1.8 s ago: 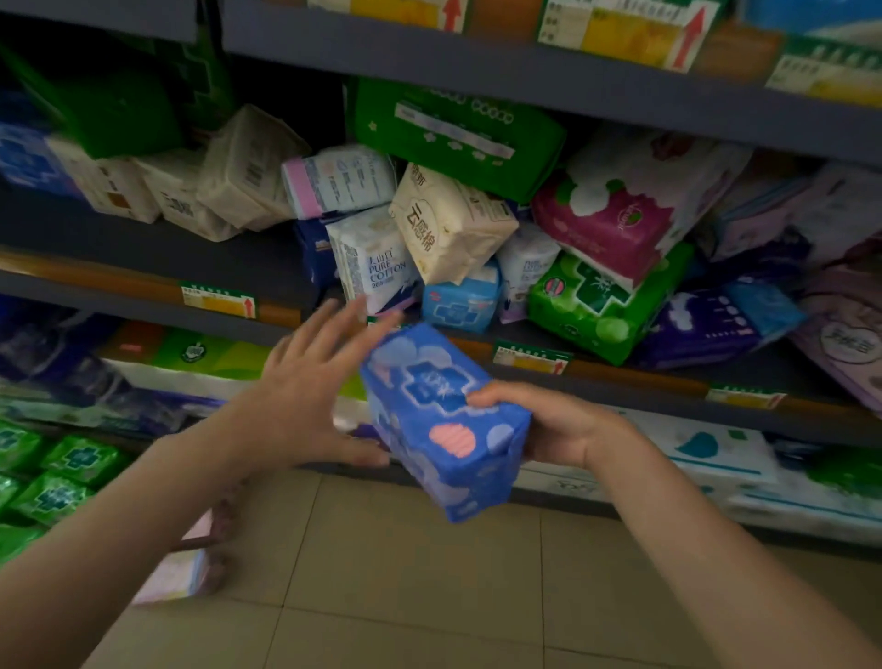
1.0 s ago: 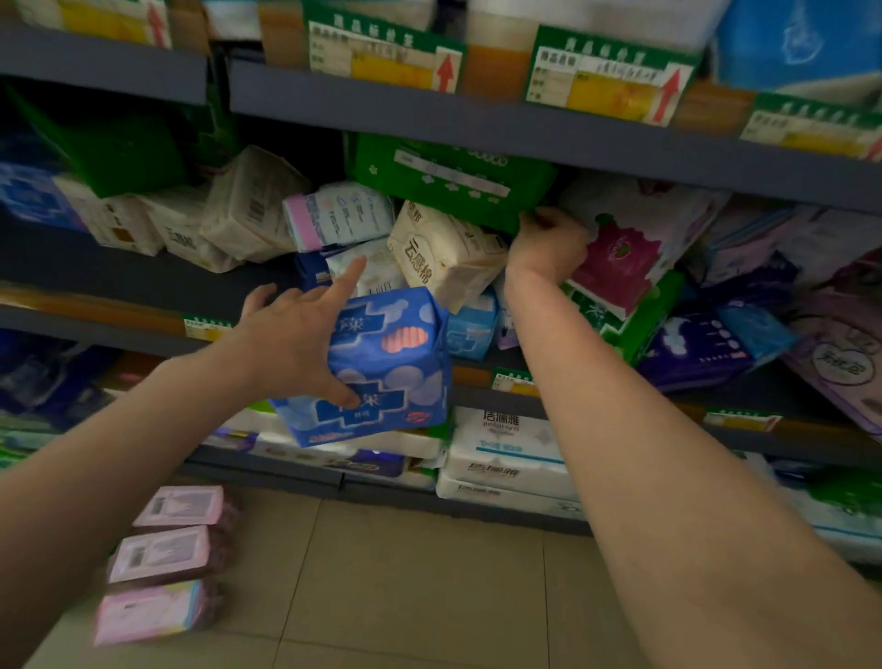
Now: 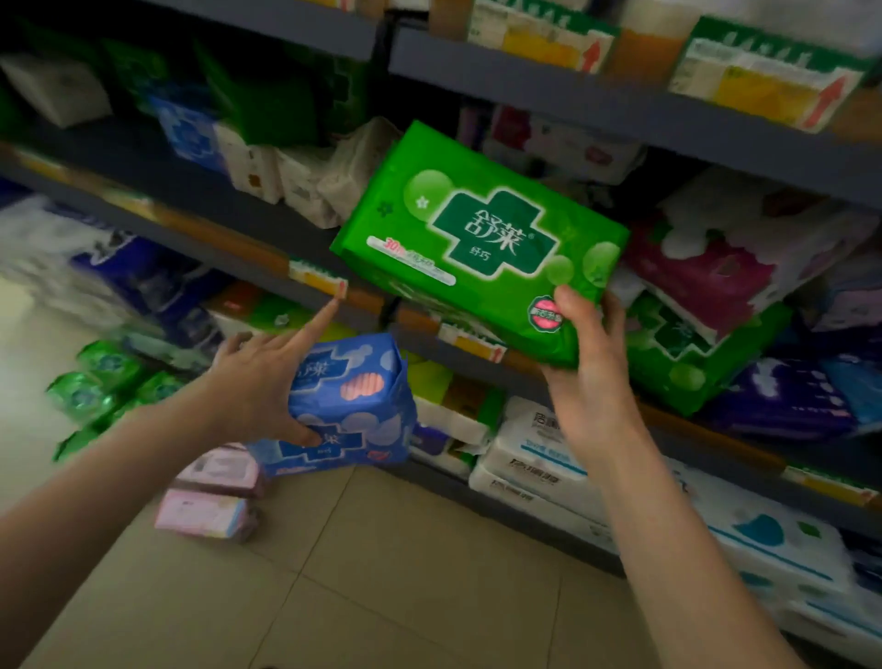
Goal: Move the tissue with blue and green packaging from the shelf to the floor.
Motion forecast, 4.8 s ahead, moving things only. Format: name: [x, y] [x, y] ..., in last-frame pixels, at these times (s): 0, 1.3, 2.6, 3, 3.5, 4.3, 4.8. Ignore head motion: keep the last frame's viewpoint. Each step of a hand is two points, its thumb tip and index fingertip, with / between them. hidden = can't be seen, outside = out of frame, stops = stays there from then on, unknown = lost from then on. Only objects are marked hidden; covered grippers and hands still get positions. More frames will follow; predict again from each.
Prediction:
blue tissue pack with cross logo: [339, 404] outside [80, 458] [145, 450] [162, 459] [219, 420] [221, 420]
long green tissue pack: [480, 243] [34, 415] [55, 415] stops
pink tissue pack with barcode: hidden hidden [222, 421] [254, 422] [292, 438] stops
pink tissue pack with barcode: [220, 469] [220, 469] [213, 460] [241, 470] [260, 472] stops
left hand: [327, 438]/[332, 294] outside [76, 456]/[48, 455] [145, 456]/[110, 450] [150, 455]/[156, 434] [186, 473]/[187, 452] [111, 339]/[114, 318]
right hand: [550, 292]/[578, 266] [48, 406]/[69, 382] [204, 442]/[192, 433] [220, 452]/[202, 451] [171, 452]/[154, 425] [224, 433]/[230, 425] [174, 354]/[178, 342]

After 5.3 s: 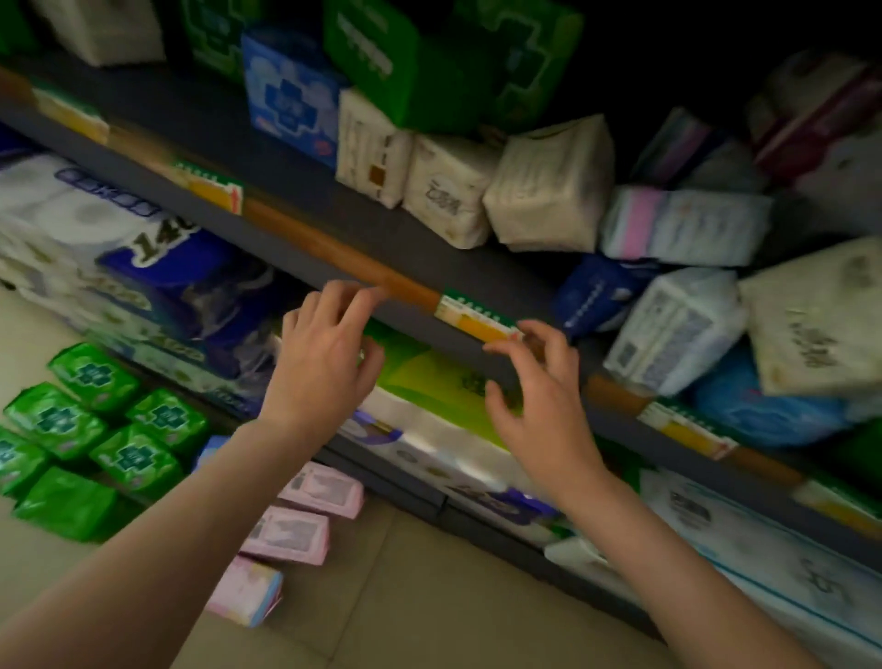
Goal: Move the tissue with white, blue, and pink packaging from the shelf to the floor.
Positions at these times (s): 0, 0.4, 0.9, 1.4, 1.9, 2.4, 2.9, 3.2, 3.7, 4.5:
cream tissue pack: [820, 317] outside outside [843, 626] [685, 597] [553, 617] [402, 615] [377, 586] [408, 568] hidden
small light blue tissue pack: [765, 403] [765, 403] [765, 403] [765, 403] [754, 389] [681, 579] [465, 601] [436, 577] [452, 582] hidden
left hand: [371, 342]/[377, 302] [660, 380]/[665, 327] [830, 471]/[821, 363] [764, 656]/[677, 471] [644, 612]/[568, 471] [529, 624]/[483, 525] [387, 615]/[373, 561] [363, 579]/[378, 528] [385, 548]/[410, 519] [745, 537]/[791, 528]
right hand: [484, 383]/[481, 350] [828, 403]/outside outside [796, 583]/[756, 466] [749, 412]/[760, 350] [668, 622]/[710, 563] [462, 615]/[480, 581] [435, 590]/[438, 550] [457, 587]/[459, 554] [862, 580]/[876, 556]

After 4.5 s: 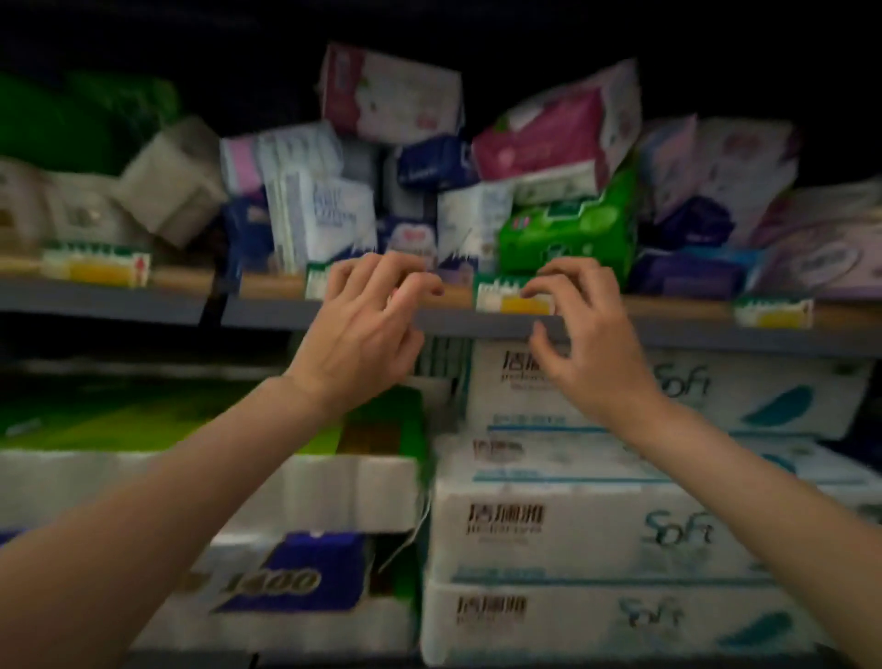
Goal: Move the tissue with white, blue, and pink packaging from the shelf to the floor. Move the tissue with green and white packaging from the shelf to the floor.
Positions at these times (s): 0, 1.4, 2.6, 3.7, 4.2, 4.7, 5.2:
pink and white floral tissue pack: [562, 135] [537, 114] [374, 538] outside stops
square green tissue pack: [568, 234] [568, 234] [568, 234] [568, 234] [560, 233] [571, 96] [350, 384]
left hand: [408, 320]/[428, 283] [455, 250]/[462, 188] [322, 531]/[364, 441] [421, 442]/[436, 410] [475, 283]/[492, 218] [427, 240]/[412, 162] [279, 395]/[325, 268]
right hand: [534, 320]/[528, 295] [576, 63]/[625, 80] [394, 513]/[353, 432] [513, 470]/[495, 457] [563, 206]/[612, 186] [597, 99]/[626, 28] [353, 294]/[290, 195]

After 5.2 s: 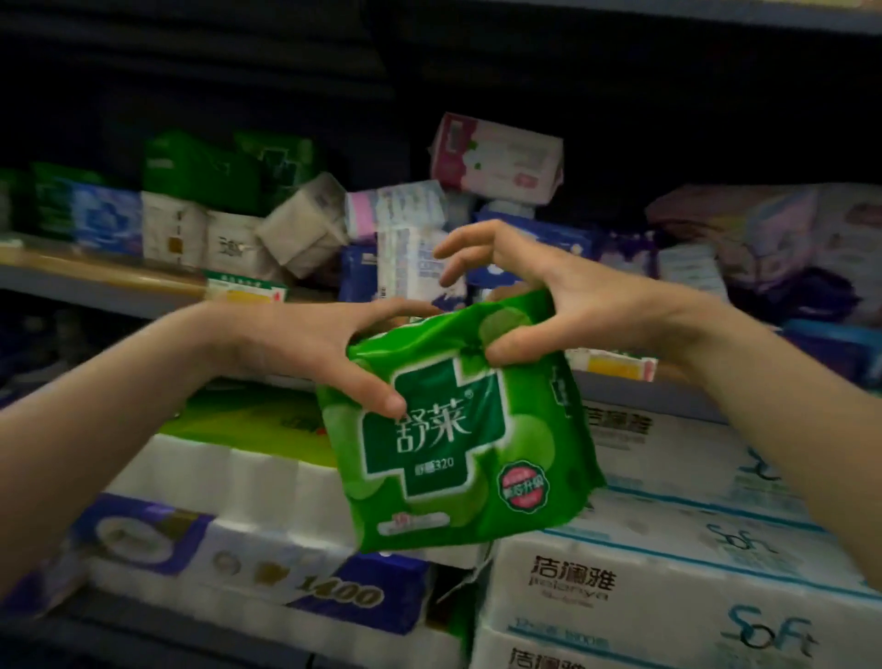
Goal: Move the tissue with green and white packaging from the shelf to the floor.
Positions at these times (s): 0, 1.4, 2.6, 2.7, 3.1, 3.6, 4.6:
square green tissue pack: [458, 428] outside outside outside outside outside outside
white Pure Cotton tissue pack: [419, 268] outside outside outside outside outside outside
left hand: [406, 434]/[447, 321] outside outside outside outside outside outside
right hand: [480, 355]/[434, 263] outside/[316, 637] outside outside/[45, 649] outside outside outside

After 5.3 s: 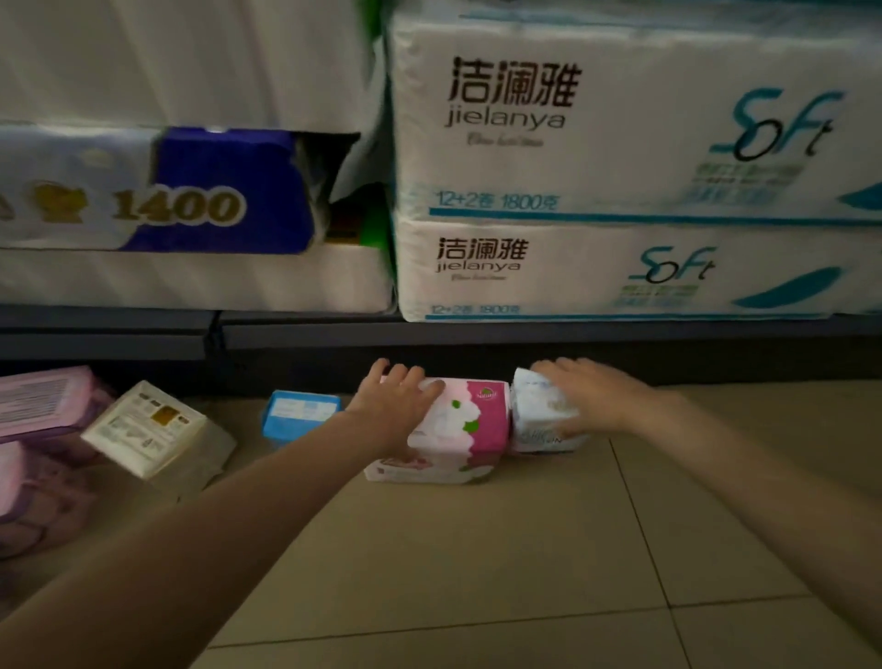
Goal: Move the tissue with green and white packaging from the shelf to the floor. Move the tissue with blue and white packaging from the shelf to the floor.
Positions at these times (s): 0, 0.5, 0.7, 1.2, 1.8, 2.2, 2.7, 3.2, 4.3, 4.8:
dark blue tissue pack with wing print: hidden hidden hidden hidden hidden hidden hidden [101, 480] [233, 507] [297, 419]
white and purple Pure Cotton tissue pack: hidden hidden hidden hidden hidden hidden hidden [339, 333] [396, 356] [485, 335]
left hand: [427, 451]/[444, 367] [438, 355]/[464, 310] [480, 25]/outside unknown
right hand: [553, 431]/[529, 369] [573, 294]/[552, 263] outside unknown

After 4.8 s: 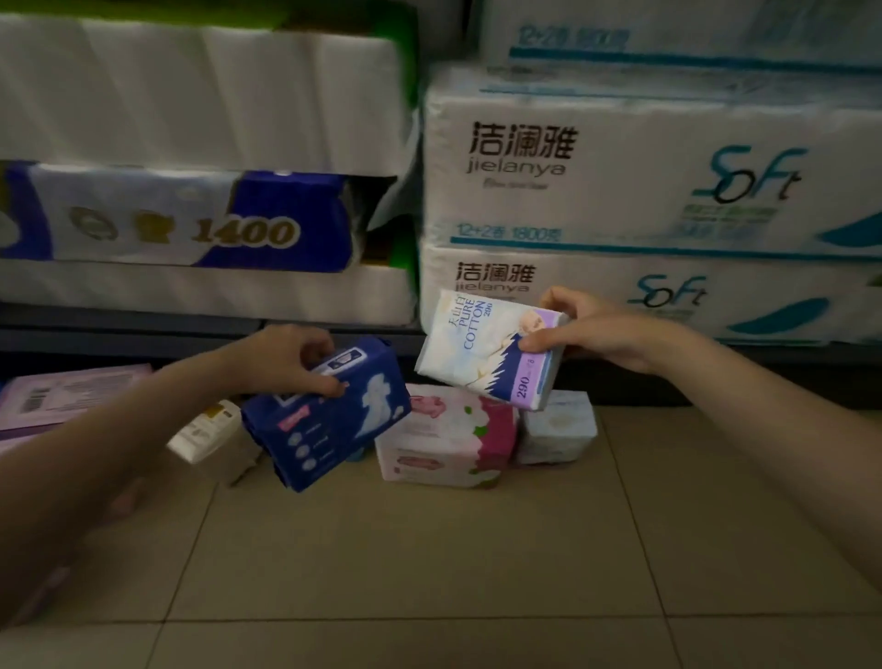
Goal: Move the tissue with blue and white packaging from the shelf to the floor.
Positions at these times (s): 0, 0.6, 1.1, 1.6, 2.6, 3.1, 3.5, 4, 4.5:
dark blue tissue pack with wing print: [327, 412] [487, 407] [523, 407] [505, 406] [353, 397] [645, 386] [673, 441] [706, 442] [737, 395]
white and purple Pure Cotton tissue pack: [491, 348] [583, 378] [615, 413] [613, 406] stops
left hand: [346, 393]/[336, 367] [514, 397]/[481, 369] [538, 402]/[522, 371] [501, 395]/[483, 370] [331, 353]/[332, 356] [497, 391]/[488, 367] [551, 406]/[551, 387] [544, 461]/[549, 441] [628, 292]/[632, 291]
right hand: [516, 348]/[535, 322] [571, 397]/[606, 374] [631, 436]/[650, 392] [578, 367]/[578, 361] [390, 393]/[375, 360] [644, 400]/[624, 359] [690, 443]/[676, 400] [690, 436]/[682, 408] [772, 314]/[746, 273]

